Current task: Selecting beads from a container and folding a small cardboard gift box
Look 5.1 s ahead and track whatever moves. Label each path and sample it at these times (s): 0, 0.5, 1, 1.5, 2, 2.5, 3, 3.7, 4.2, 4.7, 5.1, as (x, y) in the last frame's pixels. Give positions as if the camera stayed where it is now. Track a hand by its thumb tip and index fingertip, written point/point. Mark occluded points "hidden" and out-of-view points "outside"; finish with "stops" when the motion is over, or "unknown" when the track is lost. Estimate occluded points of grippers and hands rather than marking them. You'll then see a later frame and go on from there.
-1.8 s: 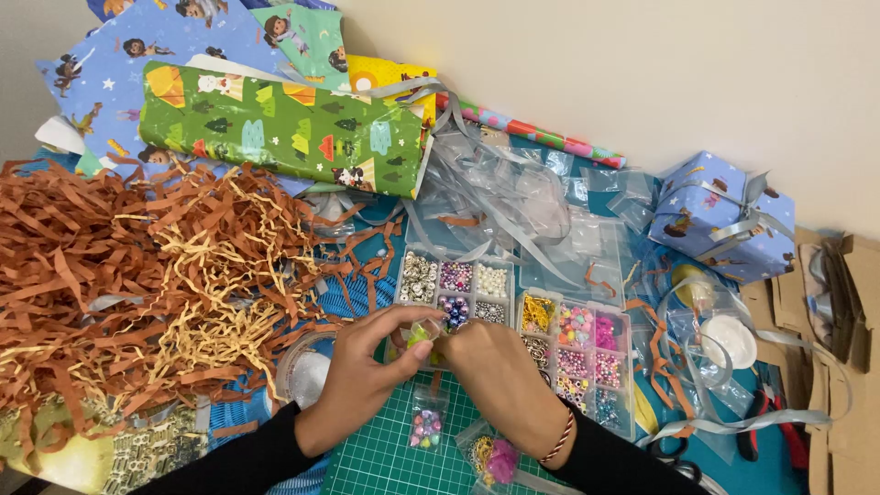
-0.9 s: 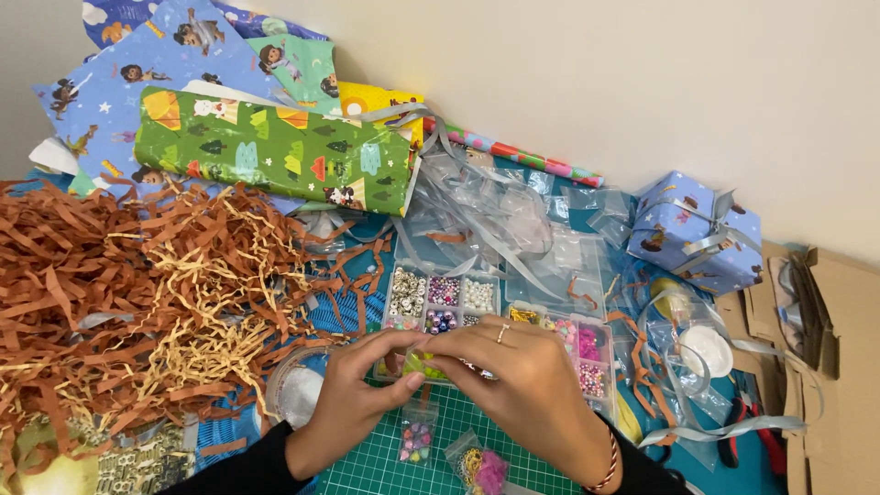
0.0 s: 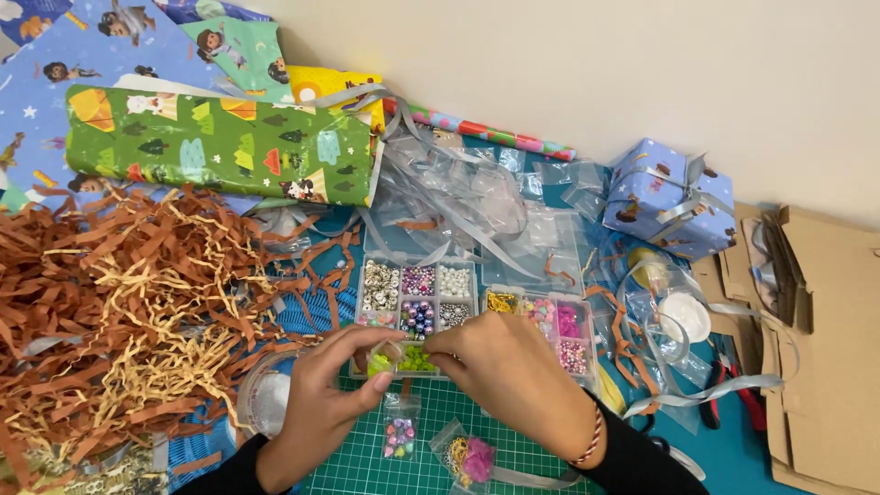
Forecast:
right hand: (435, 352)/(442, 369) (431, 353)/(436, 367) (420, 353)/(434, 364) (422, 357)/(426, 357) (434, 353)/(427, 356) (416, 347)/(421, 348) (427, 343)/(429, 343) (422, 350)/(419, 345) (413, 351)/(421, 347) (429, 351)/(432, 355) (434, 346)/(422, 338)

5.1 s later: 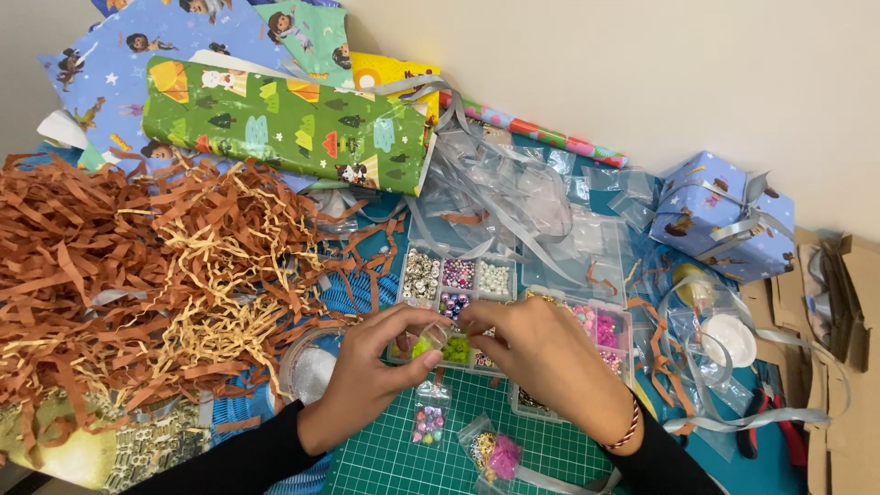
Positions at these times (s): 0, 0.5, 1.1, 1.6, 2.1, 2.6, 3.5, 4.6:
right hand: (475, 341)/(464, 332) (483, 329)/(465, 322) (493, 384)/(490, 376) (505, 399)/(510, 374) (549, 421)/(557, 429) (616, 428)/(595, 430) (600, 335)/(584, 359) (581, 310)/(561, 318)

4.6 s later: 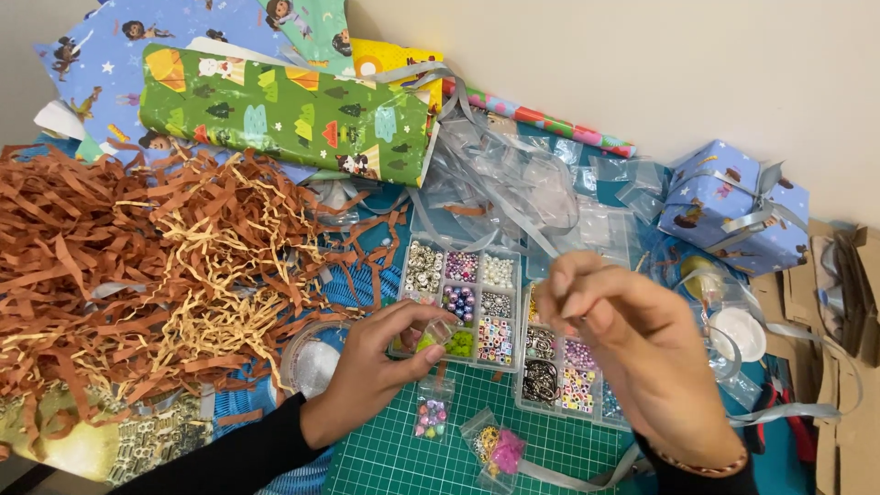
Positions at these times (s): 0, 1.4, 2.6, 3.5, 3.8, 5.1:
small clear zip bag of lime green beads: (432, 337) (425, 332) (432, 336) (441, 344) (429, 328) (484, 394)
left hand: (442, 346)/(452, 320) (435, 340)/(447, 316) (448, 350)/(449, 316) (453, 360)/(453, 319) (436, 341)/(446, 302) (474, 373)/(487, 361)
right hand: (587, 307)/(566, 315) (514, 347)/(541, 366) (481, 326)/(472, 309) (460, 342)/(440, 330) (471, 331)/(445, 314) (498, 396)/(474, 363)

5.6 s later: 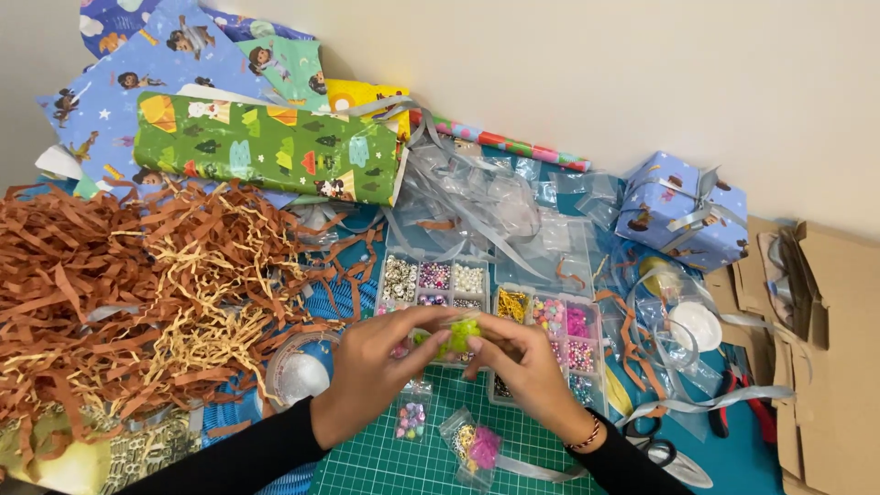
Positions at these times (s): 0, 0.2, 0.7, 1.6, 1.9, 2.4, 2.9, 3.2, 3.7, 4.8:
small clear zip bag of lime green beads: (462, 334) (451, 343) (450, 351) (454, 362) (452, 364) (452, 369) (466, 360) (469, 360) (469, 357) (473, 366)
left hand: (445, 338)/(450, 309) (435, 339)/(444, 311) (435, 347)/(448, 334) (446, 357)/(440, 348) (444, 357)/(441, 346) (442, 357)/(447, 348) (445, 360)/(450, 347) (448, 362)/(449, 347) (449, 364)/(450, 346) (456, 385)/(450, 356)
right hand: (467, 344)/(451, 316) (457, 348)/(437, 338) (457, 352)/(437, 338) (454, 362)/(440, 358) (454, 360)/(438, 362) (452, 364)/(440, 363) (450, 367)/(445, 366) (454, 364)/(447, 367) (455, 362)/(449, 367) (451, 376)/(446, 369)

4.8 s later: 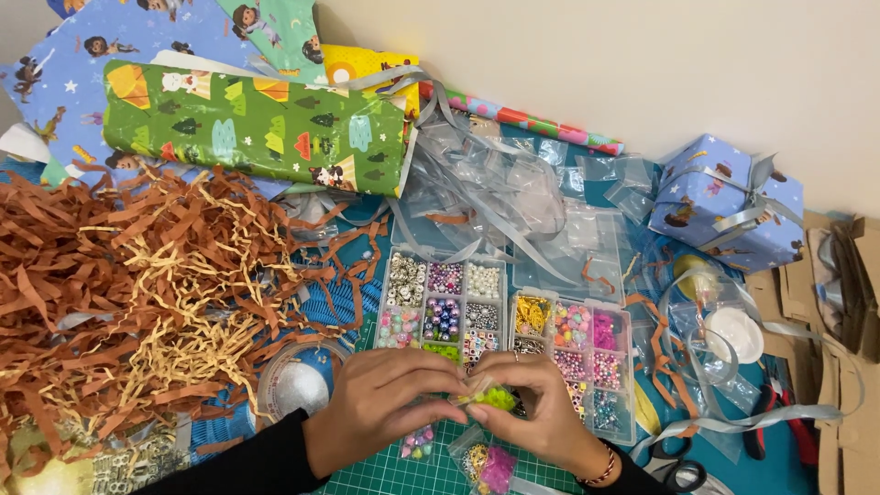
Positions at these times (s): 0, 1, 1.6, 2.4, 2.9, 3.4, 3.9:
small clear zip bag of lime green beads: (490, 396) (495, 380) (496, 373) (499, 380) (494, 367) (493, 372) (491, 388)
left hand: (470, 420)/(463, 388) (468, 406)/(457, 390) (460, 394)/(454, 379) (462, 404)/(456, 391) (451, 381)/(456, 360) (459, 386)/(461, 366) (453, 394)/(458, 385)
right hand: (464, 406)/(458, 394) (467, 381)/(463, 392) (471, 374)/(468, 381) (470, 376)/(474, 392) (472, 365)/(464, 375) (472, 370)/(462, 378) (458, 390)/(462, 389)

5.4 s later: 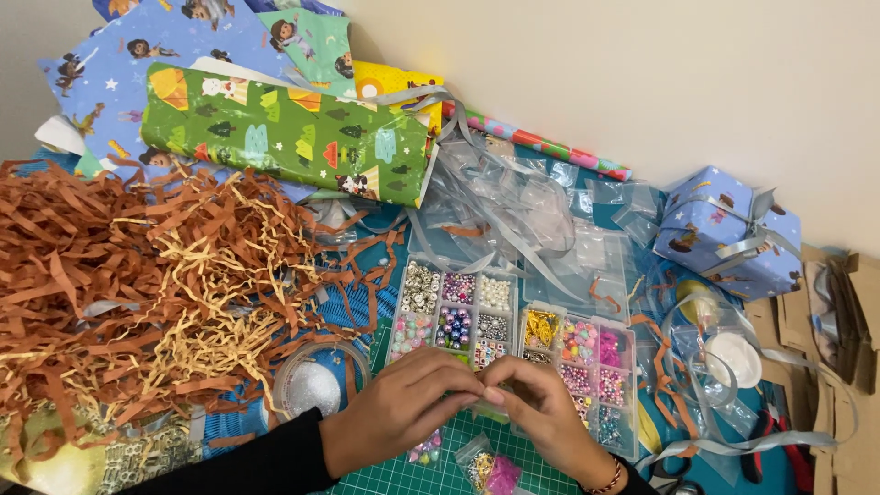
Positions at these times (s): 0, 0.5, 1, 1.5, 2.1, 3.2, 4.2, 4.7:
small clear zip bag of lime green beads: (492, 400) (488, 396) (481, 398) (466, 413) (462, 411) (463, 417) stops
left hand: (471, 402)/(483, 387) (470, 396)/(478, 371) (478, 427)/(492, 355) (477, 443)/(481, 391) (478, 449)/(487, 388) (483, 443)/(486, 392) (477, 448)/(486, 400) (478, 446)/(488, 403)
right hand: (484, 391)/(477, 397) (491, 386)/(479, 389) (494, 386)/(471, 403) (494, 387)/(469, 362) (495, 405)/(482, 408) (491, 408)/(485, 405) (486, 411)/(480, 404) (499, 401)/(493, 404)

